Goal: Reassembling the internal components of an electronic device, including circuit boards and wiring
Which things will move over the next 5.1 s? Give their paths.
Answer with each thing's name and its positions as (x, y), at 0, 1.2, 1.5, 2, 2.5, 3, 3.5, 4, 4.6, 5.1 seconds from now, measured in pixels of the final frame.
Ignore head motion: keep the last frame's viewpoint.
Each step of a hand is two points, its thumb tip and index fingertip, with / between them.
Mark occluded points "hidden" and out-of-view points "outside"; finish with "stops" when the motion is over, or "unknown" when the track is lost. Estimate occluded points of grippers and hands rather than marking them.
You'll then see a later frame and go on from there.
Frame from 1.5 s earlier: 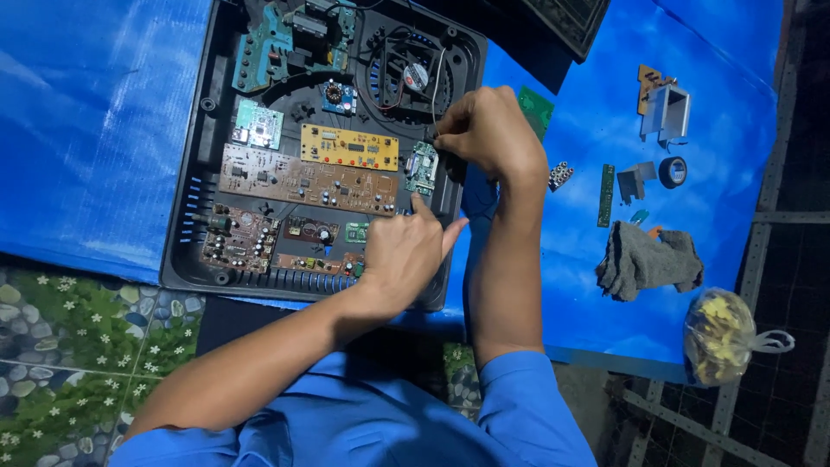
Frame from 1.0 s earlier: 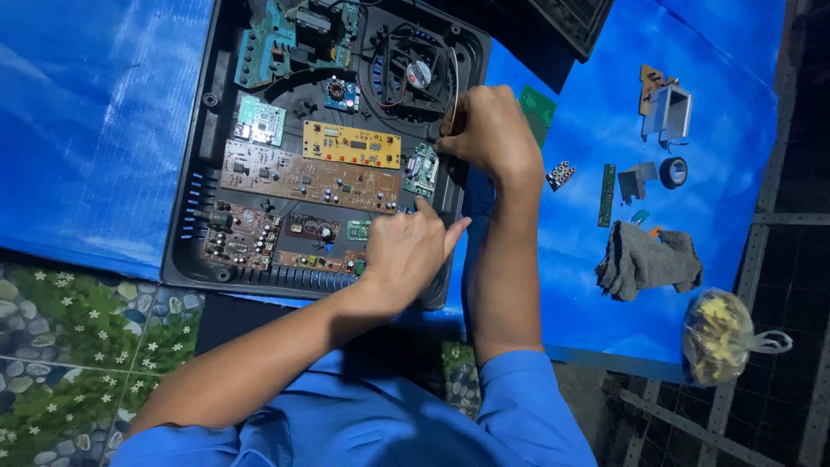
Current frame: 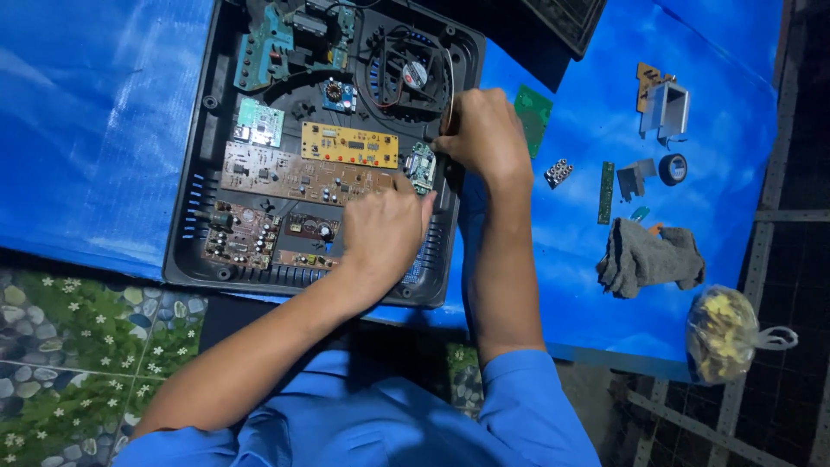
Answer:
short thin black wire: hidden hidden (485, 201) (485, 201) (485, 201) (495, 194) (608, 191) (581, 220) (395, 303) (431, 299)
left hand: (427, 194)/(393, 202) (428, 211)/(406, 196) (367, 204)/(354, 178) (174, 188)/(155, 172) (150, 196)/(153, 191) (184, 218)/(184, 209) (201, 245)/(201, 233) (224, 259)/(225, 241) (373, 336)/(356, 356) (380, 339)/(362, 358)
right hand: (445, 149)/(452, 133) (466, 142)/(470, 114) (530, 128)/(542, 102) (579, 143)/(589, 125) (507, 194)/(515, 171) (499, 199)/(503, 187) (627, 189)/(634, 182) (607, 205)/(612, 197) (418, 281)/(418, 272) (491, 269)/(493, 270)

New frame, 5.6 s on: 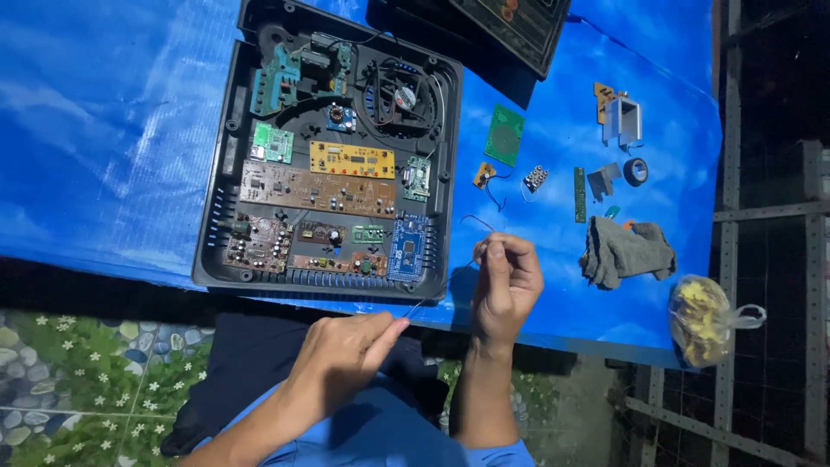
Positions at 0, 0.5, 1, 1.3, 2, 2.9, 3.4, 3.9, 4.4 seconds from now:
short thin black wire: (441, 285) (413, 309) (382, 329) (404, 331) (396, 300) (365, 295) stops
left hand: (398, 326)/(376, 346) (383, 335)/(362, 357) (368, 328)/(367, 335) (363, 327)/(357, 343) (384, 333)/(377, 348) (355, 324)/(352, 335) (354, 321)/(348, 339) (356, 323)/(350, 337) (355, 318)/(351, 332)
right hand: (494, 249)/(497, 243) (442, 279)/(445, 262) (384, 346)/(388, 344) (430, 321)/(425, 325) (413, 293)/(422, 269) (365, 173)/(366, 145) (362, 167)/(368, 146) (361, 166)/(368, 146) (368, 274)/(350, 264)

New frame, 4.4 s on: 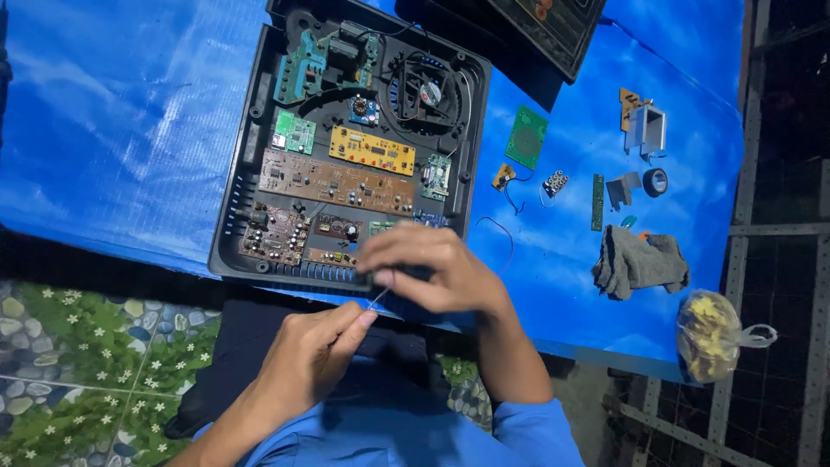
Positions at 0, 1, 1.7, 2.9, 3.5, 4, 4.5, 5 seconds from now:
short thin black wire: (379, 296) (372, 293) (375, 290) (431, 175) (441, 156) (437, 154) (413, 138) (412, 146)
left hand: (365, 322)/(360, 336) (359, 314)/(347, 343) (354, 310)/(346, 333) (390, 191)/(391, 202) (421, 188)/(425, 213) (415, 183)/(416, 189) (385, 135)/(389, 146) (384, 144)/(378, 163)
right hand: (381, 278)/(365, 267) (393, 291)/(380, 267) (406, 289)/(397, 276) (477, 155)/(464, 149) (469, 137)/(461, 131) (463, 136)/(458, 126) (443, 146)/(439, 141) (437, 160)/(433, 157)

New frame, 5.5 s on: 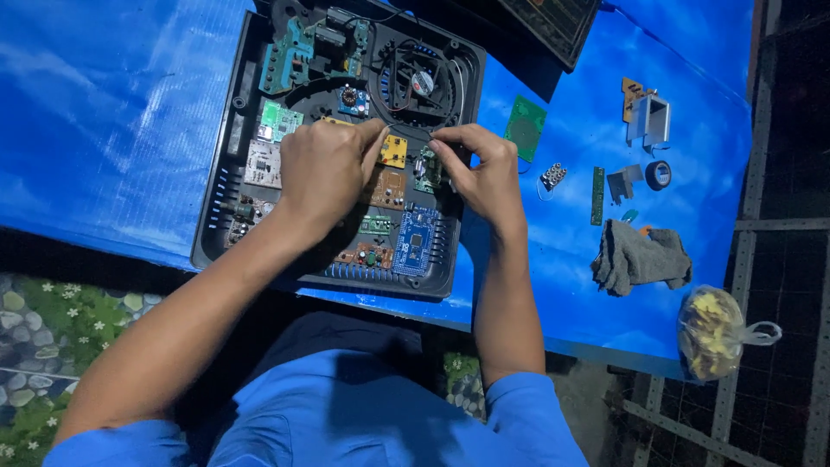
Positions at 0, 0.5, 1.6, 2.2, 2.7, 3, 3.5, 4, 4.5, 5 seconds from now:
short thin black wire: (410, 131) (435, 107) (430, 108) (429, 107) (427, 111) (423, 107) (404, 110) (399, 117) (386, 119) (393, 121)
left hand: (379, 129)/(376, 144) (399, 116)/(403, 124) (401, 114)/(394, 122) (399, 113)/(390, 121) (400, 115)/(391, 126) (397, 112)/(396, 119) (398, 115)/(390, 122) (380, 129)/(374, 132) (378, 129)/(378, 131) (372, 137)/(369, 136)
right hand: (438, 142)/(432, 136) (462, 106)/(453, 100) (462, 115)/(456, 97) (459, 113)/(454, 96) (460, 116)/(453, 99) (452, 117)/(450, 107) (415, 126)/(411, 106) (417, 118)/(416, 104) (395, 136)/(388, 114) (418, 124)/(413, 109)

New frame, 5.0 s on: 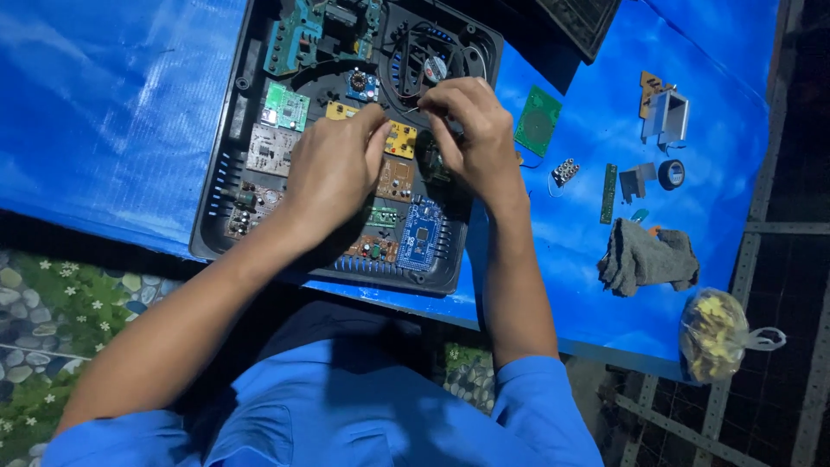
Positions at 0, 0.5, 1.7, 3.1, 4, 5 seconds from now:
short thin black wire: (405, 112) (398, 116) (397, 118) (394, 120) stops
left hand: (381, 128)/(378, 126) (359, 142)/(342, 148) (352, 145)/(339, 176) (349, 149)/(342, 161) stops
right hand: (430, 116)/(427, 101) (435, 119)/(434, 109) (439, 125)/(438, 118) (431, 126)/(431, 121) stops

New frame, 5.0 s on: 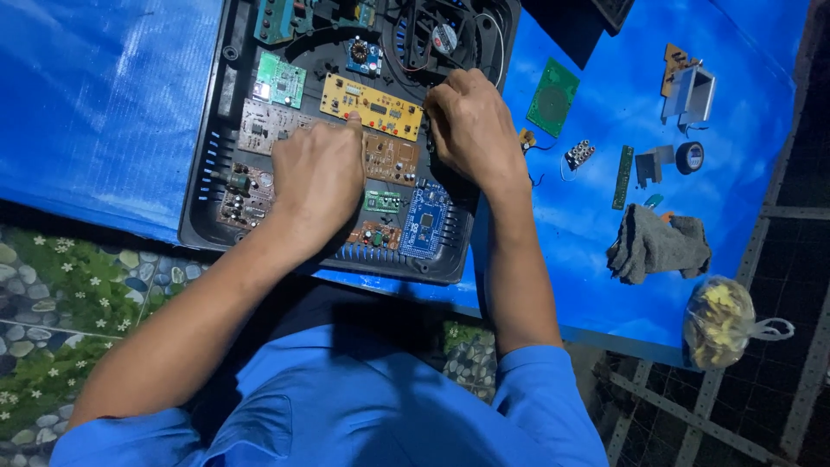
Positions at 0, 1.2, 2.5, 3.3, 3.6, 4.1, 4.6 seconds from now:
left hand: (350, 128)/(343, 139) (356, 124)/(343, 139) (353, 129)/(340, 136) (208, 140)/(204, 124) (93, 138)/(87, 117) (74, 132)/(87, 117) (58, 139)/(78, 127)
right hand: (436, 106)/(436, 99) (435, 102)/(434, 95) (428, 103)/(426, 101) (467, 87)/(464, 68) (549, 73)/(551, 54) (638, 119)/(649, 103) (547, 170)/(558, 161)

